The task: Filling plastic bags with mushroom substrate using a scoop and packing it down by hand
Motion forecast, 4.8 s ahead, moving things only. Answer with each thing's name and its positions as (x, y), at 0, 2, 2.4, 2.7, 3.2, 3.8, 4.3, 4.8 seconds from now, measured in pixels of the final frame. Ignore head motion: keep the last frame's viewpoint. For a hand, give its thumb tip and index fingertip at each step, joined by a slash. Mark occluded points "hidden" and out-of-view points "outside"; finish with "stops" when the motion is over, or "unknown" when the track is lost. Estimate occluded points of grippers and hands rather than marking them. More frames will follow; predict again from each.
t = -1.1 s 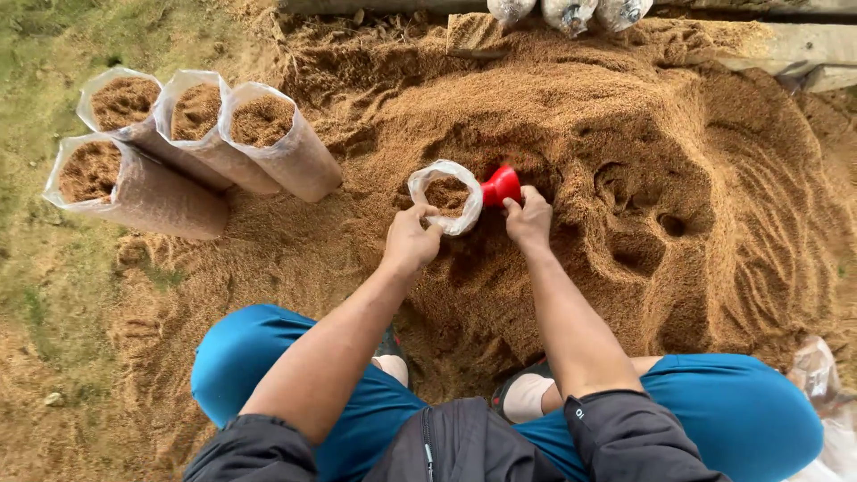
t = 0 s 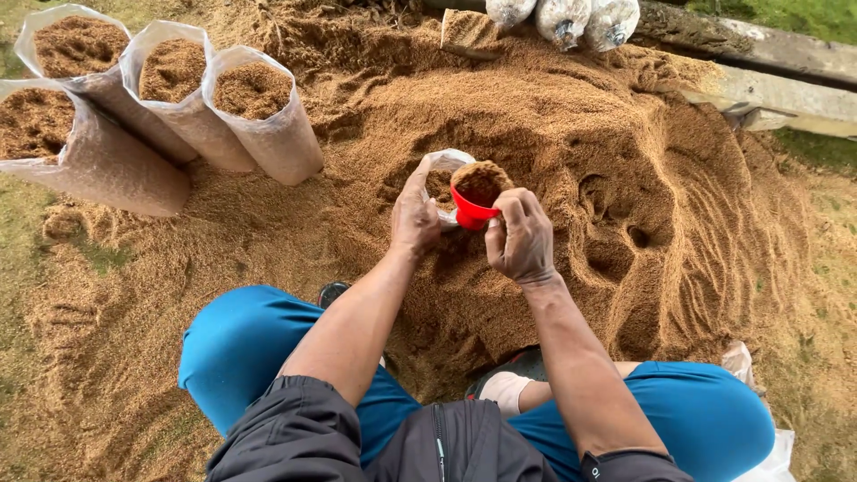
red plastic scoop: (477, 201) (653, 151) (661, 153) (657, 151) (649, 147) (634, 110) (619, 114) (544, 185)
translucent plastic bag of substrate: (443, 185) (433, 188) (433, 188) (429, 199) (419, 191) (428, 193) (428, 195) (454, 203)
left hand: (430, 204)/(428, 159) (425, 177)/(439, 173) (446, 201)/(446, 195) (438, 208)/(434, 205) (427, 196)/(423, 188) (430, 206)/(435, 199) (433, 209)/(434, 209) (424, 191)/(424, 197)
right hand: (497, 218)/(494, 212) (696, 168)/(678, 161) (703, 174)/(686, 161) (701, 175)/(688, 160) (692, 170)/(677, 159) (681, 131)/(669, 132) (661, 135)/(653, 137) (574, 173)/(566, 181)

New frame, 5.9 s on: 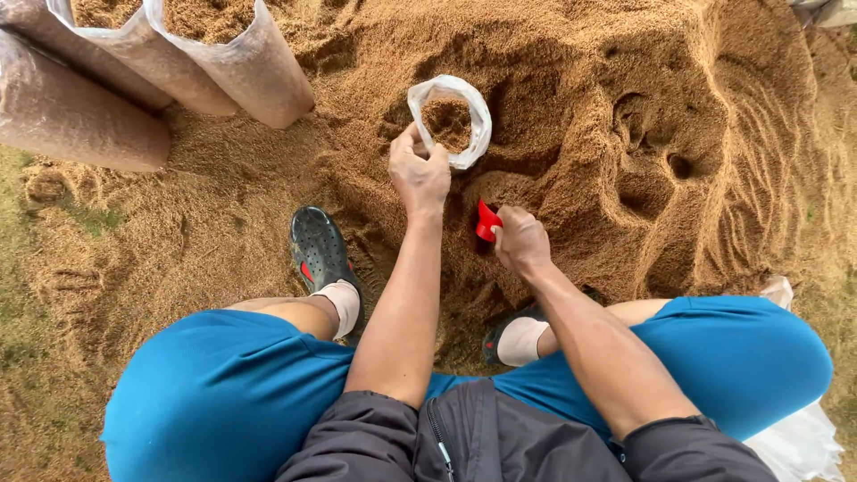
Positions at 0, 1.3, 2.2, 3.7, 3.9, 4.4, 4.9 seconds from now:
red plastic scoop: (487, 224) (469, 156) (656, 89) (684, 132) stops
translucent plastic bag of substrate: (450, 122) (468, 119) (456, 123) (476, 133) (477, 134) (474, 124) (468, 130)
left hand: (435, 150)/(422, 127) (446, 117)/(444, 101) (435, 129)/(417, 119) (442, 125)/(442, 107) (444, 124)/(443, 105) (472, 128)/(419, 113) (443, 126)/(438, 113)
right hand: (496, 225)/(499, 226) (502, 143)/(491, 142) (677, 102)/(671, 101) (465, 176)/(456, 138) (465, 177)/(450, 143) (481, 161)/(478, 159) (458, 159)/(450, 145)

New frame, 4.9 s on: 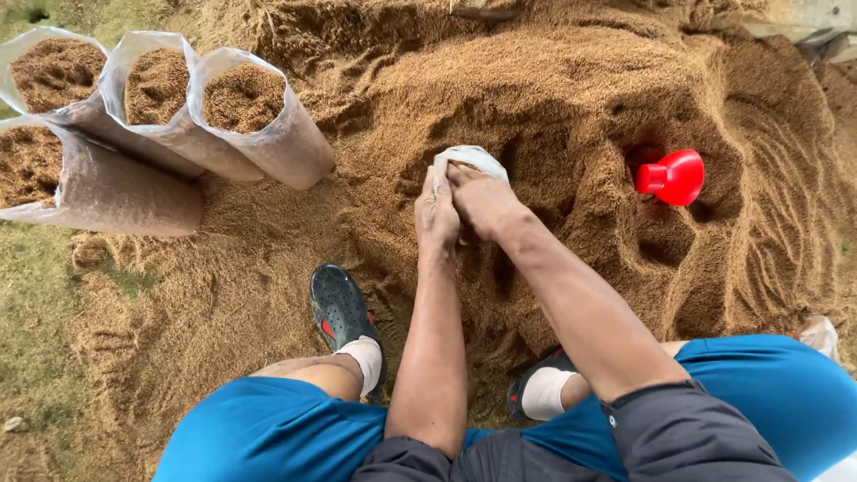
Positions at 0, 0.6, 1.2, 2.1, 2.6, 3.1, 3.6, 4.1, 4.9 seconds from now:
red plastic scoop: (672, 178) (672, 178) (672, 178) (672, 178) (672, 178) (658, 157) (437, 86) (471, 115) (533, 155)
translucent plastic bag of substrate: (470, 174) (476, 176) (474, 174) (469, 166) (463, 171) (448, 182) (448, 180) (452, 171) (470, 162)
left hand: (445, 174)/(441, 161) (445, 171)/(439, 162) (441, 174)/(435, 161) (455, 182)/(428, 167) (439, 182)/(429, 172) (413, 193)/(424, 183) (410, 190)/(419, 170) (417, 182)/(408, 162) (441, 167)/(423, 143)
right hand: (463, 201)/(454, 187) (485, 213)/(488, 223) (473, 213)/(472, 196) (482, 208)/(466, 194) (619, 141)/(623, 127) (667, 163)/(674, 165) (461, 101)/(455, 100) (485, 129)/(483, 131) (551, 180)/(548, 175)

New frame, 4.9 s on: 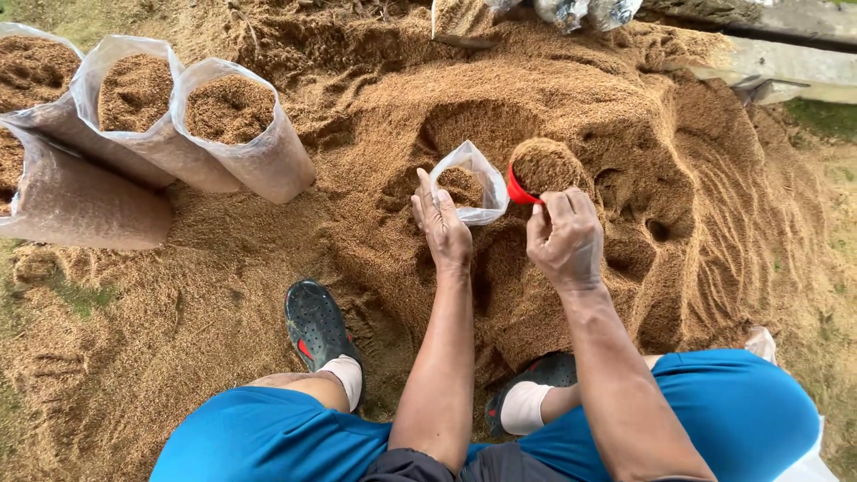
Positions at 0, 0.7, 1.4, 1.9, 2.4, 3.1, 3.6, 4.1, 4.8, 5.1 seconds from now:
red plastic scoop: (530, 181) (498, 216) (473, 212) (482, 192) (592, 154) (646, 210) stops
translucent plastic bag of substrate: (466, 185) (467, 186) (463, 187) (462, 192) (458, 193) (459, 189) (471, 185) (462, 204) stops
left hand: (439, 189)/(420, 165) (453, 188)/(436, 169) (450, 190)/(444, 171) (443, 185)/(442, 167) (436, 189)/(418, 170) (437, 204)/(425, 194) (439, 201)/(434, 182) stops
right hand: (542, 205)/(539, 201) (522, 227)/(519, 225) (489, 195)/(480, 195) (496, 164)/(479, 171) (621, 164)/(610, 161) (495, 191)/(501, 192) (466, 226)/(451, 199) (463, 238)/(452, 226) (451, 240)/(450, 247) (453, 254)/(452, 254)

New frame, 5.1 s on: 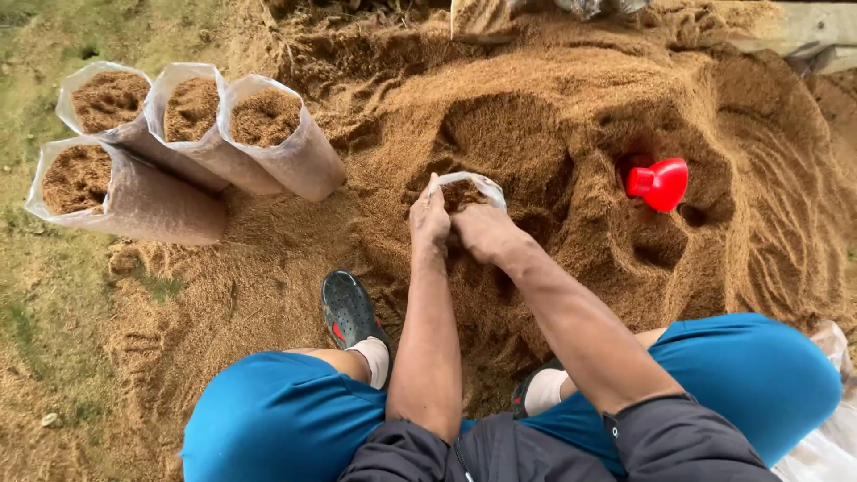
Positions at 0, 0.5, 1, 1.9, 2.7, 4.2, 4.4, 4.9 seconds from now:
red plastic scoop: (659, 183) (659, 183) (659, 183) (659, 183) (659, 183) (545, 142) (491, 159) (515, 171)
translucent plastic bag of substrate: (469, 197) (471, 195) (461, 187) (462, 173) (474, 189) (450, 197) (449, 196) (465, 183)
left hand: (438, 183)/(436, 173) (447, 190)/(431, 176) (452, 188)/(424, 183) (454, 190)/(421, 182) (443, 183)/(439, 165) (413, 204)/(416, 189) (412, 203)/(415, 187) (443, 184)/(434, 169)
right hand: (467, 241)/(466, 241) (467, 212)/(461, 205) (464, 214)/(469, 221) (467, 203)/(471, 208) (477, 215)/(458, 194) (560, 146)/(568, 139) (512, 160)/(513, 158) (523, 182)/(526, 180)

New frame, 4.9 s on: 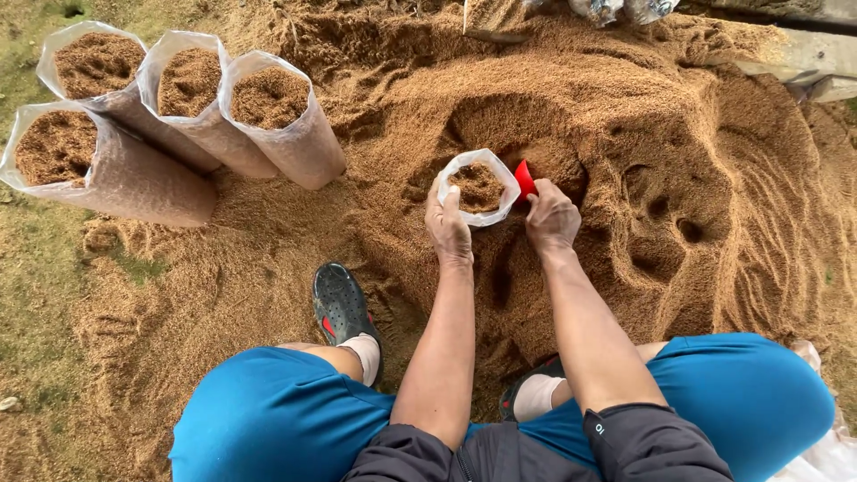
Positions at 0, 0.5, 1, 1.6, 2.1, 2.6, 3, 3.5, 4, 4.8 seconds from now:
red plastic scoop: (525, 179) (550, 173) (521, 197) (487, 189) (624, 148) (663, 188) stops
left hand: (457, 187)/(446, 171) (458, 176)/(454, 164) (438, 177)/(451, 165) (422, 184)/(445, 164) (461, 186)/(442, 171) (448, 183)/(442, 165) (451, 182)/(449, 161) (450, 181)/(451, 162) (457, 179)/(456, 163) (460, 189)/(439, 166)
right hand: (530, 190)/(532, 189) (562, 188)/(554, 186) (546, 211)/(543, 206) (521, 178)/(507, 180) (660, 158)/(650, 158) (607, 175)/(620, 163) (474, 219)/(467, 209) (493, 222)/(464, 205) (484, 214)/(468, 194) (491, 213)/(490, 220)

